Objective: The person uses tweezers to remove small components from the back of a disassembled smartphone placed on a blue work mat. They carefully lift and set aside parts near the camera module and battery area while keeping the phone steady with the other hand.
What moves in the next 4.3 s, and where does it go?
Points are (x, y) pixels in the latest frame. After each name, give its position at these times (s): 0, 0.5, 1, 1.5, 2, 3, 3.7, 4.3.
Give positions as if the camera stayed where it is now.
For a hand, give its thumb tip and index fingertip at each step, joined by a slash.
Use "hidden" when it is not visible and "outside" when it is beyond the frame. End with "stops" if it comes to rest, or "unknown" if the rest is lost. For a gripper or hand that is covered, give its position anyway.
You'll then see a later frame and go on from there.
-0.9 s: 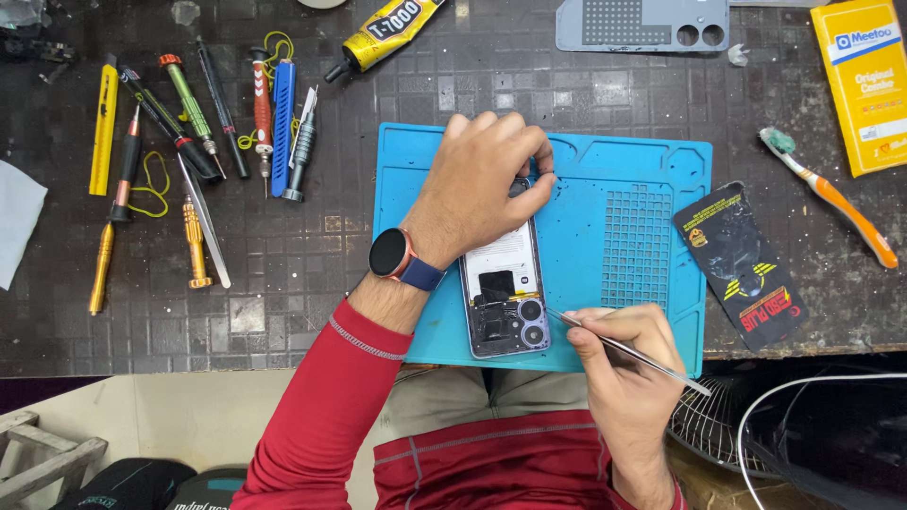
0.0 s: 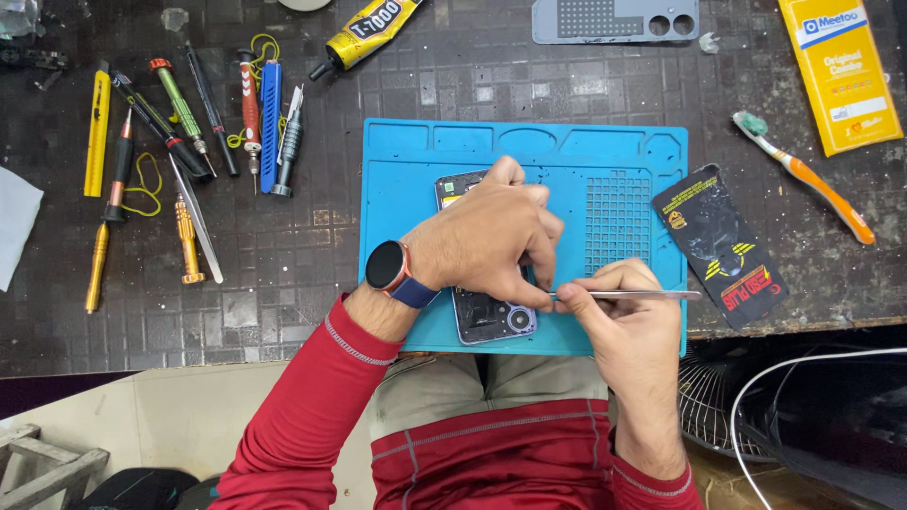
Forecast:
silver metal tweezers: (625, 295) (620, 279) (594, 286) (591, 294) stops
left hand: (546, 315)/(529, 293) (542, 309)/(519, 291) (540, 268)/(548, 275) (537, 258)/(549, 272) (537, 249)/(543, 259) stops
right hand: (565, 289)/(578, 292) (569, 302)/(561, 284) (590, 298)/(565, 279) (579, 308)/(575, 290) (577, 310)/(583, 292) (577, 310)/(588, 290) (581, 311)/(584, 287) (584, 309)/(593, 290)

